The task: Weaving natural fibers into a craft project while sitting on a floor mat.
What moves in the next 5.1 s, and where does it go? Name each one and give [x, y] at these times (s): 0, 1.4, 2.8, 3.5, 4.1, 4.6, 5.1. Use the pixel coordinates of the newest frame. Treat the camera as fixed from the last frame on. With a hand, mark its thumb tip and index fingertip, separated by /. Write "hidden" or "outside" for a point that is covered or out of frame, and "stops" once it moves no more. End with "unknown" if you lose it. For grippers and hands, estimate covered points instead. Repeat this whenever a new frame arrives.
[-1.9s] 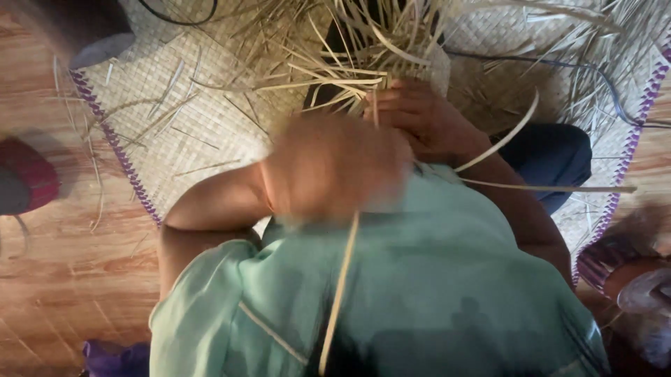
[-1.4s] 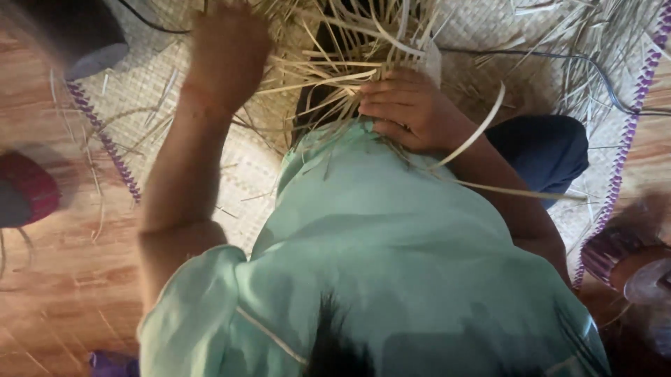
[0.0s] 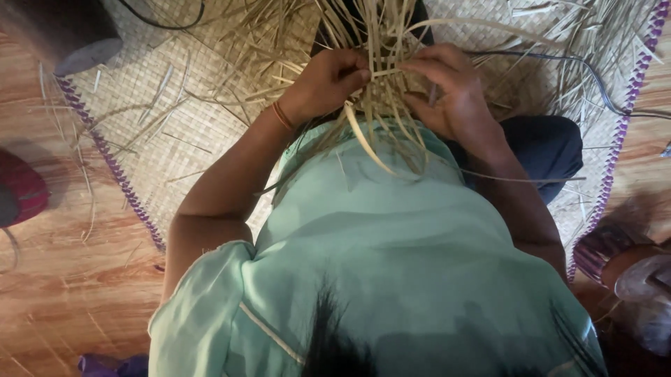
left hand: [364, 78]/[366, 82] [363, 98]/[373, 90] [373, 95]/[380, 98] [378, 88]/[383, 87] [379, 93]/[386, 79] [375, 81]/[380, 84] [388, 83]/[377, 97]
right hand: [408, 98]/[404, 66] [394, 98]/[384, 86] [379, 87]/[386, 77] [395, 99]/[388, 90] [396, 83]/[402, 58] [399, 99]/[390, 91] [404, 81]/[401, 74]

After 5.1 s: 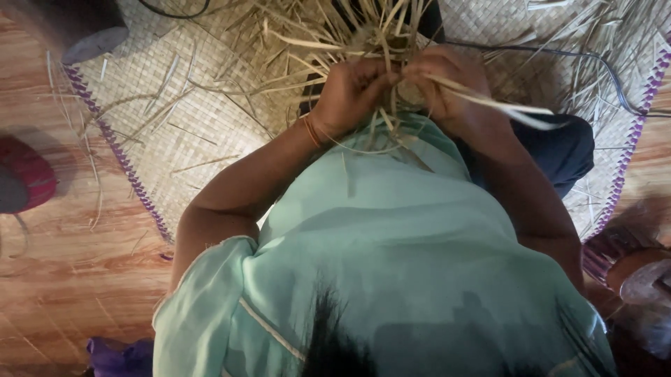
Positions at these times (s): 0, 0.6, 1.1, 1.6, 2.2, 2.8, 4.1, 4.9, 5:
left hand: [396, 78]/[384, 92] [388, 87]/[401, 72] [398, 83]/[387, 90] [389, 86]/[397, 76] [397, 80]/[386, 89] [386, 82]/[385, 84] [393, 89]/[369, 98] [397, 93]/[385, 89] [395, 90]/[388, 82]
right hand: [413, 76]/[410, 69] [406, 80]/[410, 66] [411, 81]/[410, 71] [405, 75]/[404, 59] [407, 73]/[404, 62] [405, 67]/[420, 59] [413, 84]/[399, 68] [410, 76]/[397, 57] [407, 76]/[400, 57]

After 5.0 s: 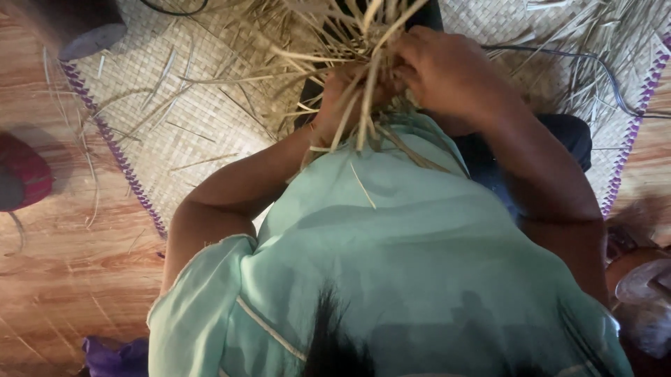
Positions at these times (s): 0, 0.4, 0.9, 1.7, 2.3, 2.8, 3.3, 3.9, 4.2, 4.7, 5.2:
partly woven straw piece with loose strands: [386, 61] [385, 58] [389, 61] [401, 60] [393, 60] [404, 58] [400, 64] stops
left hand: [396, 88]/[389, 80] [376, 91]/[373, 86] [385, 87]/[385, 73] [389, 79]/[390, 42] [400, 64]/[400, 24] [413, 56]/[413, 16] [394, 45]/[406, 26] [395, 70]/[385, 29] [378, 67]/[376, 63] [373, 76]/[371, 76] [366, 80]/[365, 86]
right hand: [407, 74]/[400, 55] [402, 61]/[400, 40] [399, 76]/[398, 62] [375, 153]/[364, 145] [390, 91]/[393, 60] [578, 44]/[580, 13] [372, 142]/[353, 126] [371, 140]/[361, 126] [374, 141]/[363, 128] [377, 142]/[365, 133] [379, 143]/[368, 134]

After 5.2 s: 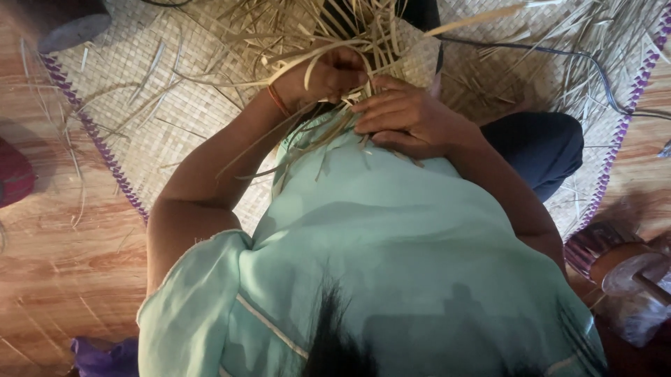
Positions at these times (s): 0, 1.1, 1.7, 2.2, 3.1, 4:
partly woven straw piece with loose strands: [396, 65] [385, 62] stops
left hand: [360, 80]/[360, 85] [373, 71]/[376, 72] [377, 76]/[378, 87] [377, 77]/[380, 70] [375, 72]/[379, 75] [371, 77]/[375, 77]
right hand: [373, 143]/[362, 134] [389, 74]/[387, 61] [395, 66]/[393, 50] [386, 72]/[386, 57] [395, 90]/[383, 79] [395, 79]/[397, 68]

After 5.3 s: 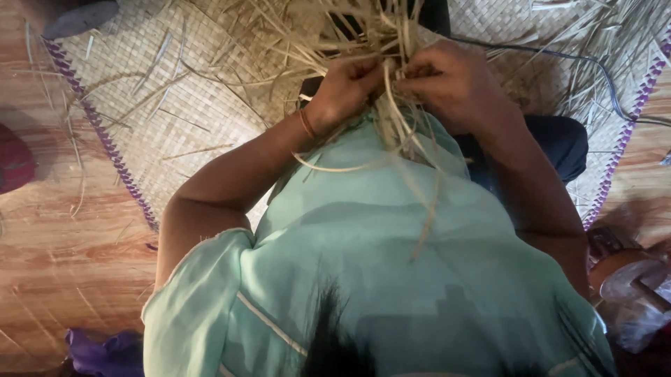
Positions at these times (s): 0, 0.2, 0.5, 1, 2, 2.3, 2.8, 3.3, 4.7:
left hand: [388, 77]/[396, 75] [392, 75]/[390, 72] [393, 82]/[392, 70] [392, 81]/[397, 67] [395, 87]/[393, 75] [393, 86]/[391, 68] [396, 75]/[387, 79] [397, 76]/[379, 80] [404, 60]/[399, 28]
right hand: [406, 92]/[402, 85] [409, 96]/[403, 86] [406, 71]/[398, 60] [404, 81]/[405, 69] [405, 78]/[405, 72] [406, 80]/[418, 61] [418, 112]/[409, 109] [400, 73]/[410, 65] [377, 153]/[352, 129]

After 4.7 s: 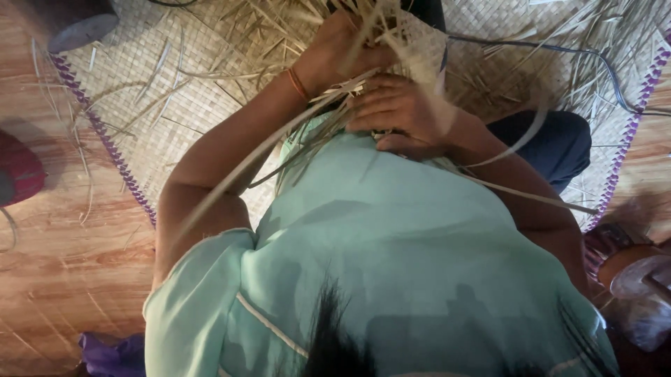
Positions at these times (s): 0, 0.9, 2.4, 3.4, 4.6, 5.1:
left hand: [400, 55]/[395, 22] [365, 70]/[361, 77] [372, 71]/[382, 70] [391, 78]/[393, 83] [382, 74]/[393, 62] [389, 69]/[393, 76]
right hand: [374, 150]/[349, 126] [383, 146]/[360, 118] [395, 64]/[401, 54] [401, 71]/[401, 71] [393, 68]/[400, 49] [399, 78]/[397, 63]

